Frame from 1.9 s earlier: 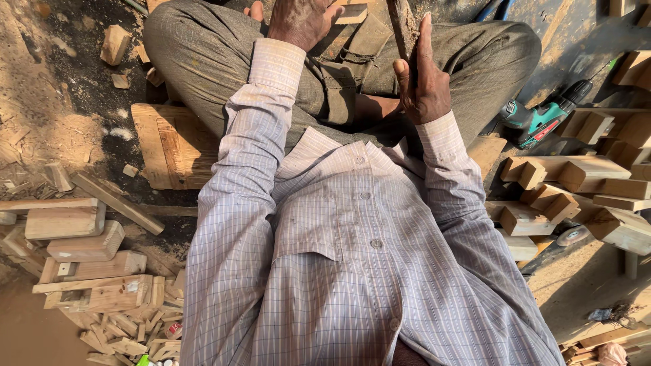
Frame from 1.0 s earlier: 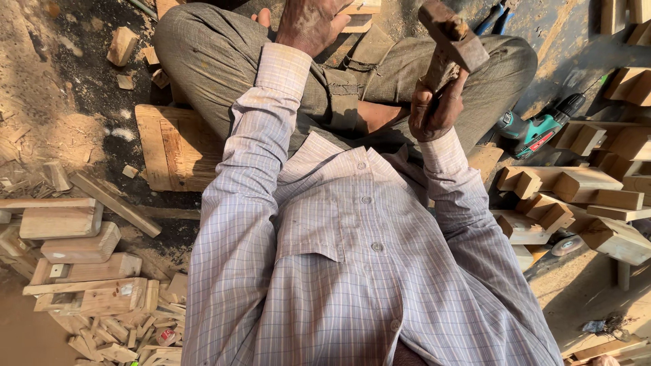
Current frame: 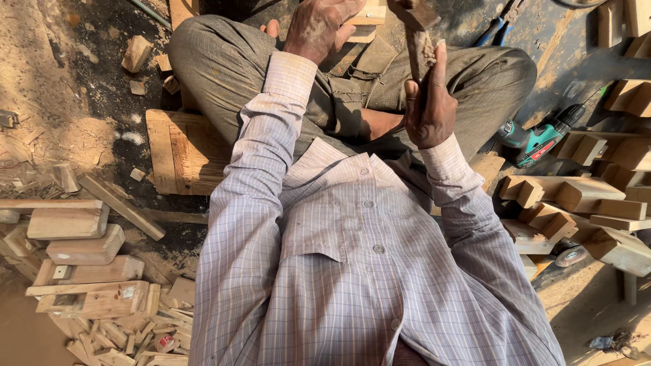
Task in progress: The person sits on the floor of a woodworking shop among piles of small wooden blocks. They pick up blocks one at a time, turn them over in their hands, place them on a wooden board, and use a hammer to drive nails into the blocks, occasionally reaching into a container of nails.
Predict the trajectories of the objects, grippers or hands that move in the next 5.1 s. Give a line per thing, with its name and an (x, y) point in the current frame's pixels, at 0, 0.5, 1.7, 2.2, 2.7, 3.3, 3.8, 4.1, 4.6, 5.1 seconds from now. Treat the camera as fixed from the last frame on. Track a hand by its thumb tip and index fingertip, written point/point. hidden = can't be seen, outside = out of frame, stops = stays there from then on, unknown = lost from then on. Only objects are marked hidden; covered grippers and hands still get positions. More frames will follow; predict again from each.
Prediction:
wooden-handled hammer: (419, 43) (392, 39) (467, 32) (466, 38) (464, 39) (459, 47) stops
wooden plank assembly with blocks and crosspiece: (366, 17) (363, 8) (358, 16) (358, 16) (358, 16) (360, 26) (360, 26) (356, 30) (353, 34) (356, 36)
right hand: (409, 78)/(441, 46) (397, 82)/(425, 46) (453, 63)/(469, 41) (453, 64)/(469, 43) (453, 64)/(468, 43) (450, 65)/(467, 43) stops

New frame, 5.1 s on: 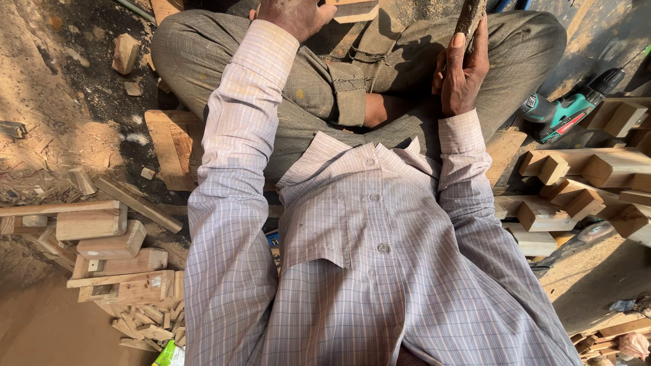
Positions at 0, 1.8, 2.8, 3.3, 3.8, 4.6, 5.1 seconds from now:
wooden-handled hammer: (469, 17) (429, 37) (381, 20) (399, 16) (412, 10) hidden hidden
wooden plank assembly with blocks and crosspiece: (355, 8) (362, 3) outside outside outside (392, 61) (488, 48)
left hand: (333, 1)/outside (327, 7)/outside (325, 2)/outside outside outside (383, 31)/(381, 28) (475, 44)/(473, 26)
right hand: (459, 39)/(480, 11) (409, 64)/(436, 27) (394, 61)/(421, 16) (392, 56)/(415, 14) (415, 60)/(443, 26) (397, 79)/(488, 32) (439, 109)/(534, 76)

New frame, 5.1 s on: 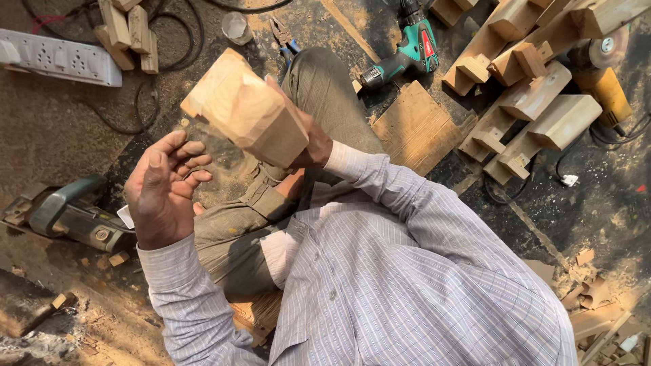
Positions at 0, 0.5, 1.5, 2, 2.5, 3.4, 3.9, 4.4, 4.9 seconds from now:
wooden plank assembly with blocks and crosspiece: (247, 109) (479, 14) hidden hidden hidden hidden hidden hidden hidden
wooden plank with thick block attached: outside outside outside outside outside (235, 363) outside (214, 251) (225, 197)
left hand: (153, 159)/(178, 139) (186, 201)/(193, 191) (199, 262)/(195, 253) (241, 350)/(238, 361) outside outside/(250, 349) outside (211, 316)/(196, 277) (164, 245)/(180, 209)
right hand: (266, 157)/(270, 94) (456, 8)/outside (316, 22)/outside (230, 109)/(200, 86) (227, 117)/(202, 90) (233, 121)/(206, 93) (230, 112)/(208, 82) (204, 206)/(167, 176) (269, 162)/(255, 118)

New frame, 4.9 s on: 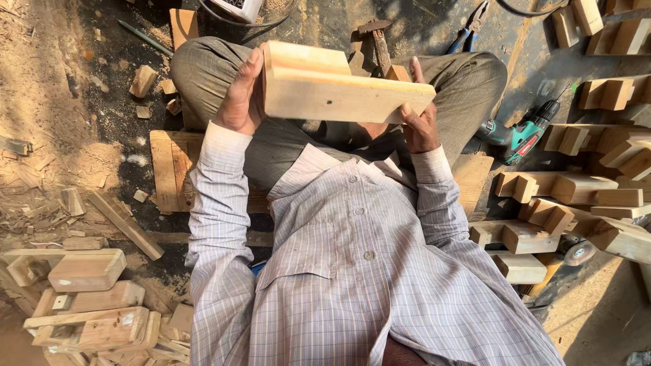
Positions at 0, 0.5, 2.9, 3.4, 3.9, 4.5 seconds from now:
wooden plank with thick block attached: (336, 89) (339, 27) outside stops
left hand: (252, 62)/(278, 47) outside (319, 64)/(336, 82) (329, 63)/(339, 76) (330, 64)/(341, 75) (332, 73)/(335, 70)
right hand: (404, 109)/(415, 62) (363, 71)/(365, 63) unknown

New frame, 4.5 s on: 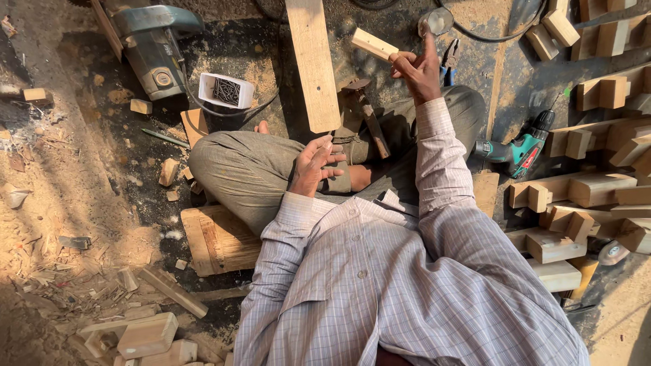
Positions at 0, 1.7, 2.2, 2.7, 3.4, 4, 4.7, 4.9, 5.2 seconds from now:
small rectangular wooden block: (374, 45) (305, 137) (300, 140) (313, 145) (348, 166) (350, 182) (356, 189) stops
left hand: (327, 143)/(330, 135) (306, 149)/(279, 117) (298, 150)/(277, 118) (305, 155)/(296, 117) (337, 182)/(331, 130) (340, 199)/(337, 146) (341, 205)/(342, 152) stops

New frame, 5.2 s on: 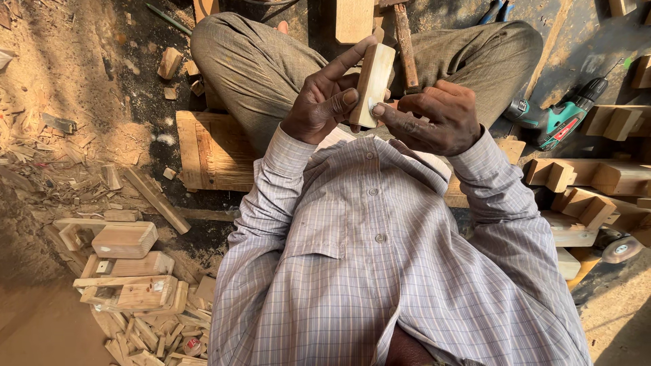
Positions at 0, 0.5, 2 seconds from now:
small rectangular wooden block: (372, 85) (373, 87) (360, 57)
left hand: (352, 95)/(367, 41) (352, 97)/(367, 46) (357, 65)/(340, 37)
right hand: (381, 121)/(375, 109) (377, 138)/(373, 108) (374, 92)/(436, 59)

